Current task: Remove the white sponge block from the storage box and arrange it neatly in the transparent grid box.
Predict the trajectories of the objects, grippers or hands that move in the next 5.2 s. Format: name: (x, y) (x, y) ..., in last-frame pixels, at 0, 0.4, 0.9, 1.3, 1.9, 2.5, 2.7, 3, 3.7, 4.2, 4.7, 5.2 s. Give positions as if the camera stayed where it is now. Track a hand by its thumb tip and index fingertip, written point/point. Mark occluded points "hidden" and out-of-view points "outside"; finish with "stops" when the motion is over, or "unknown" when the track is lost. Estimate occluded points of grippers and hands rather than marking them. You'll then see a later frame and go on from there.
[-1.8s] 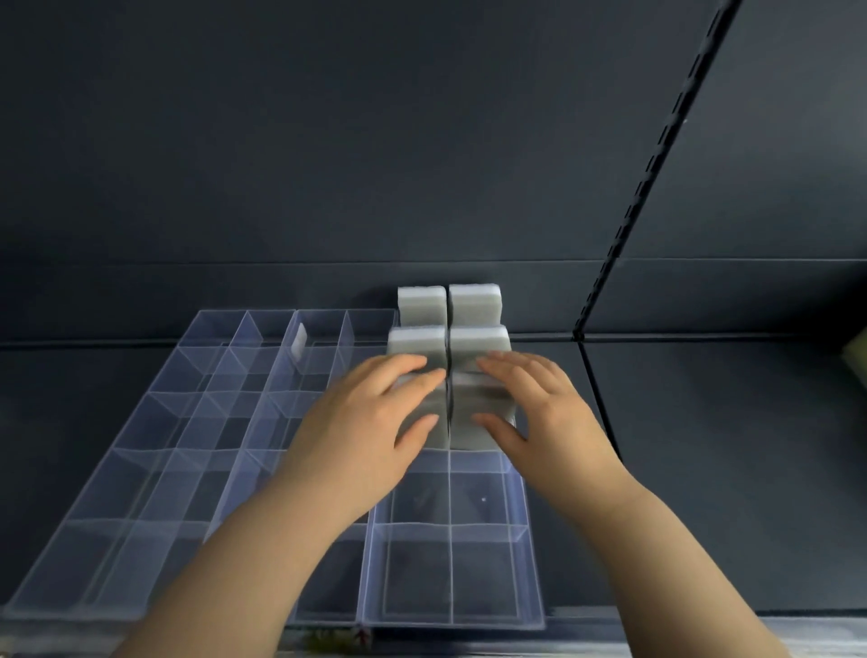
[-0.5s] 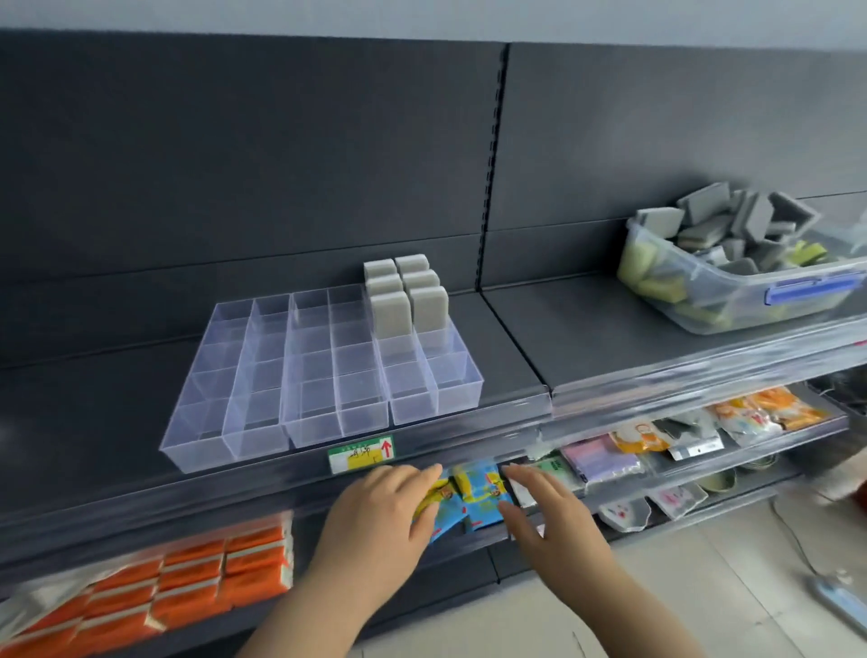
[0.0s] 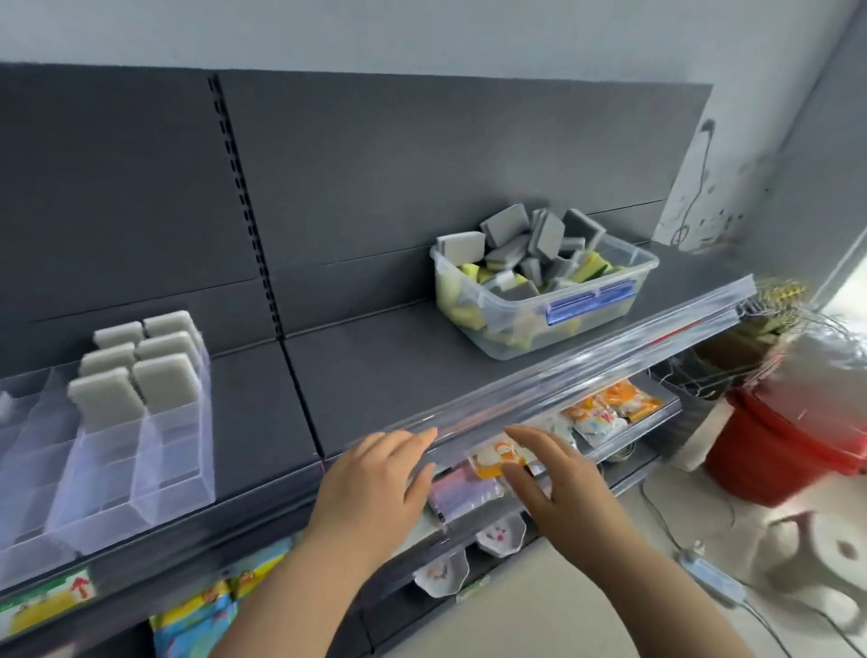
white-grey sponge block: (546, 235) (546, 235) (546, 235) (546, 235) (548, 241) (596, 215) (599, 222) (598, 222) (596, 212) (602, 214) (609, 212) (548, 349)
white-grey sponge block: (505, 225) (505, 225) (505, 225) (505, 225) (505, 225) (505, 225) (507, 226) (501, 231) (543, 203) (547, 224) (535, 245) (438, 459)
left hand: (430, 467)/(435, 440) (547, 377)/(546, 359) (539, 252)/(537, 240) (531, 246)/(525, 244) (537, 250)/(523, 250) (510, 220)/(500, 206) (524, 219)/(528, 195) (513, 227)/(519, 211) (557, 193)/(550, 165) (565, 225)/(556, 200) (563, 252)/(547, 215) (491, 468)/(437, 431)
right hand: (499, 463)/(496, 421) (630, 401)/(624, 369) (633, 261)/(624, 248) (602, 232)/(599, 217) (554, 242)/(541, 214) (605, 227)/(611, 209) (609, 229)/(613, 216) (609, 228)/(612, 219) (603, 223)/(608, 203) (605, 229)/(609, 205) (608, 232)/(619, 199) (561, 371)/(555, 319)

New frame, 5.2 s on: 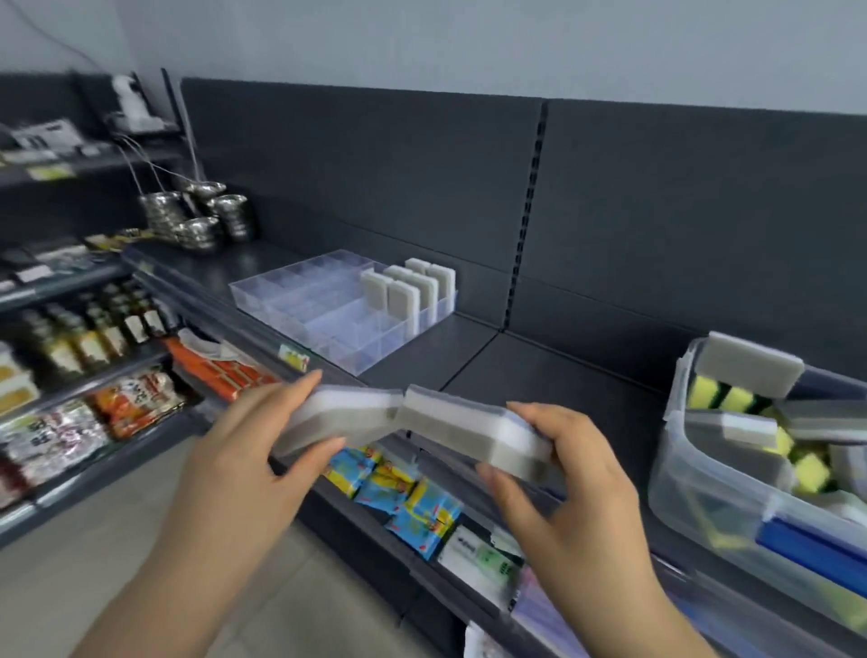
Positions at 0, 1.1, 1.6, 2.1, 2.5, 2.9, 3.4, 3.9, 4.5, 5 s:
white-grey sponge block: (478, 433) (382, 256) (360, 248) (370, 283) (373, 283) (374, 297) (381, 314) stops
white-grey sponge block: (340, 417) (306, 264) (318, 251) (324, 253) (334, 258) (340, 263) (342, 266) (354, 295) (357, 305) (352, 299)
left hand: (338, 453)/(324, 380) (300, 270)/(292, 239) (310, 253)/(312, 231) (312, 256)/(324, 235) (325, 259)/(339, 242) (333, 263)/(348, 246) (339, 263)/(358, 257) (350, 301)/(367, 283) (352, 312)/(370, 294) (322, 278)/(339, 272)
right hand: (484, 475)/(503, 408) (389, 262)/(402, 241) (370, 264)/(370, 236) (379, 296)/(379, 269) (380, 294)/(383, 269) (377, 307)/(381, 284) (383, 322)/(388, 301) (383, 321)/(388, 301) (381, 319)/(387, 299) (360, 304)/(379, 286)

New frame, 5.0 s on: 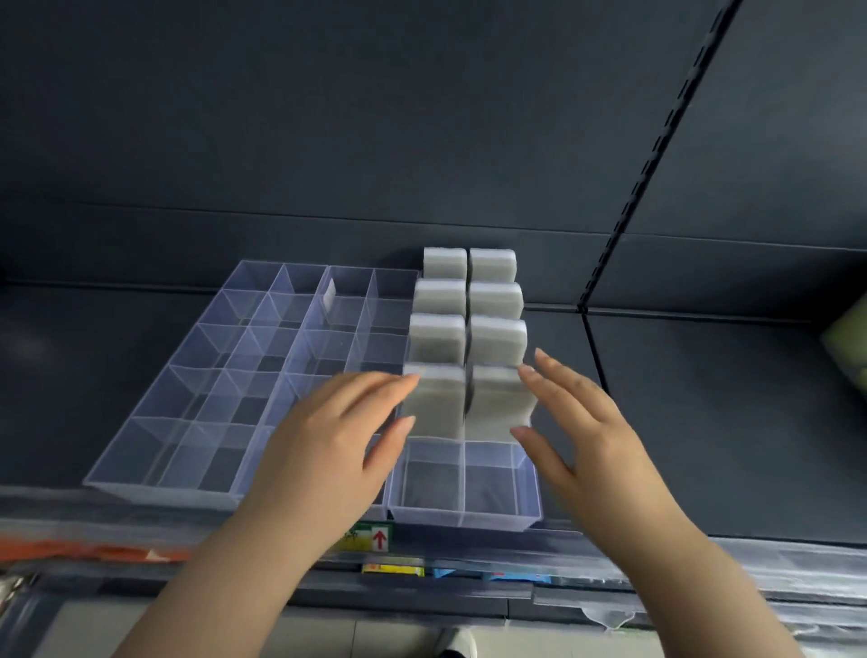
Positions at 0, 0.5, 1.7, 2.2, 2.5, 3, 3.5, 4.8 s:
left hand: (404, 416)/(411, 373) (333, 623)/(353, 557) outside outside outside outside outside outside
right hand: (517, 432)/(518, 371) outside/(474, 572) outside outside outside outside outside outside

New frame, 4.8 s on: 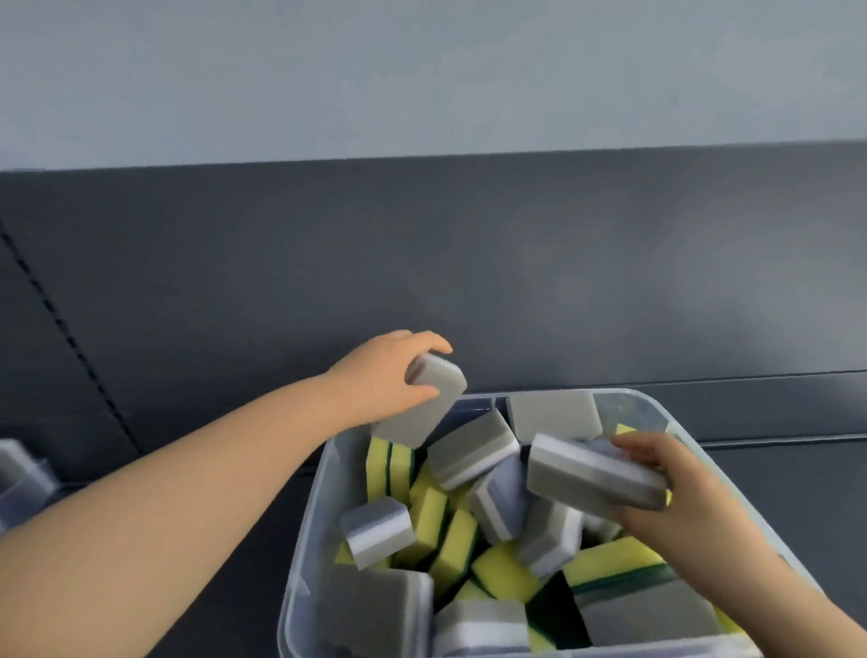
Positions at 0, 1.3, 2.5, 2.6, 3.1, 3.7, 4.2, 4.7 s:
white-grey sponge block: (596, 478) outside outside outside outside outside outside outside
white-grey sponge block: (420, 400) outside outside outside outside outside outside outside
left hand: (437, 387)/(450, 350) outside outside outside outside outside outside outside
right hand: (613, 512)/(609, 450) outside outside outside outside outside outside outside

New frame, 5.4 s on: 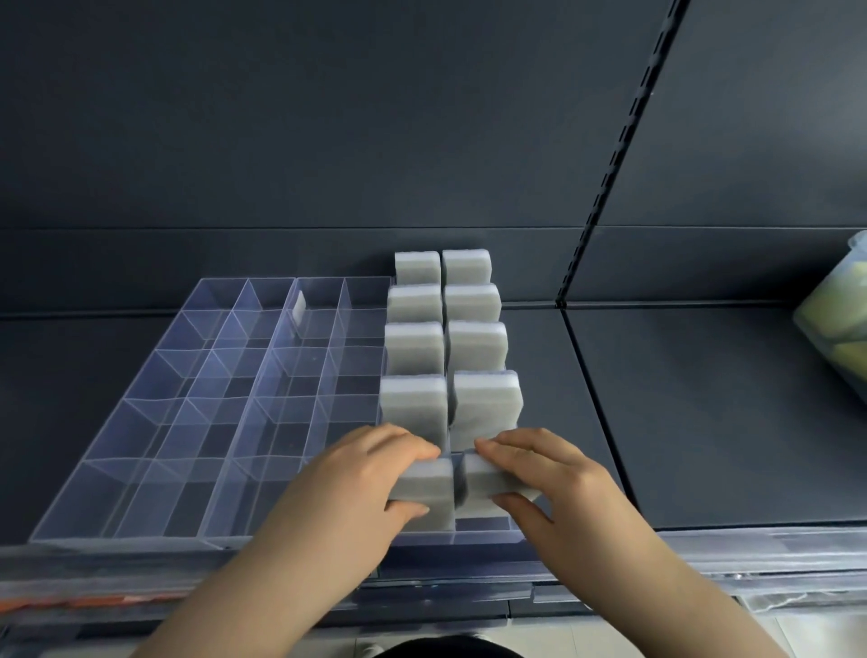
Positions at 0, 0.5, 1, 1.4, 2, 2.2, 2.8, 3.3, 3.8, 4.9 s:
white-grey sponge block: (493, 484) (499, 481) (511, 486) (502, 489) (490, 486) (489, 485) (482, 464) stops
left hand: (440, 488)/(457, 431) (443, 488)/(460, 427) (425, 519)/(438, 437) (420, 486)/(430, 428) (410, 491)/(434, 433) (411, 489)/(434, 429) (414, 533)/(429, 463) outside/(756, 629) outside outside
right hand: (500, 499)/(471, 442) (496, 509)/(487, 417) (529, 496)/(506, 429) (514, 490)/(483, 431) (500, 491)/(483, 428) (500, 489)/(483, 427) (526, 522)/(537, 423) outside/(848, 643) outside outside

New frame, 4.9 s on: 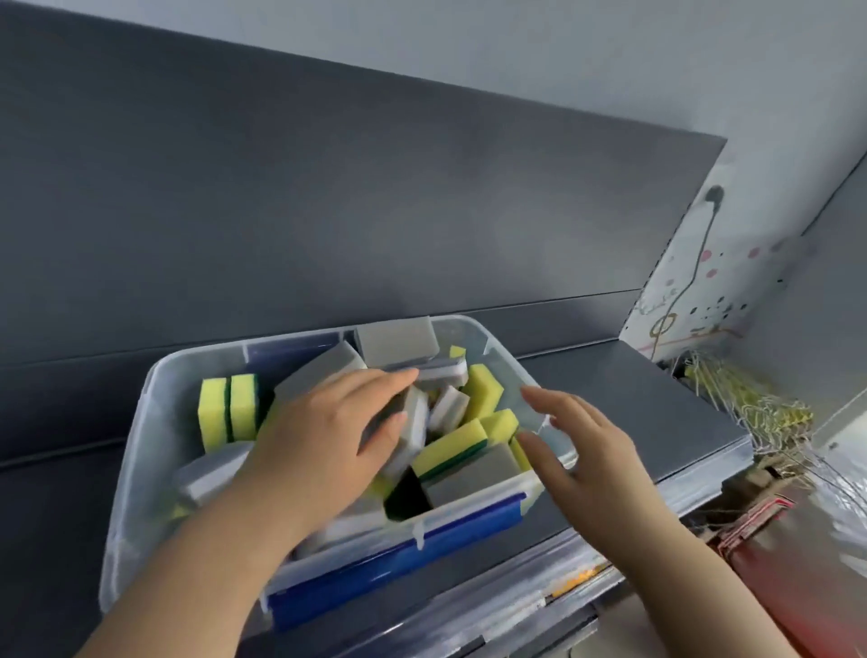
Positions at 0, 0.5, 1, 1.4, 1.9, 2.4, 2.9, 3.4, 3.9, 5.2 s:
white-grey sponge block: (397, 342) (396, 343) (439, 335) (478, 333) (452, 348) (477, 316) (477, 321) (436, 327) hidden hidden
white-grey sponge block: (321, 372) (321, 372) (325, 380) (346, 368) (360, 348) (397, 321) (417, 364) (327, 374) hidden hidden
left hand: (404, 416)/(413, 372) (343, 413)/(332, 373) (312, 383)/(306, 343) (345, 391)/(315, 362) (349, 331)/(330, 300) (394, 331)/(382, 294) (437, 362)/(428, 312) (339, 390)/(323, 279) unknown
right hand: (512, 436)/(508, 387) (409, 341)/(398, 305) (458, 342)/(452, 313) (489, 349)/(482, 314) (461, 345)/(458, 299) (477, 313)/(479, 283) (484, 329)/(483, 294) (451, 347)/(466, 300) unknown

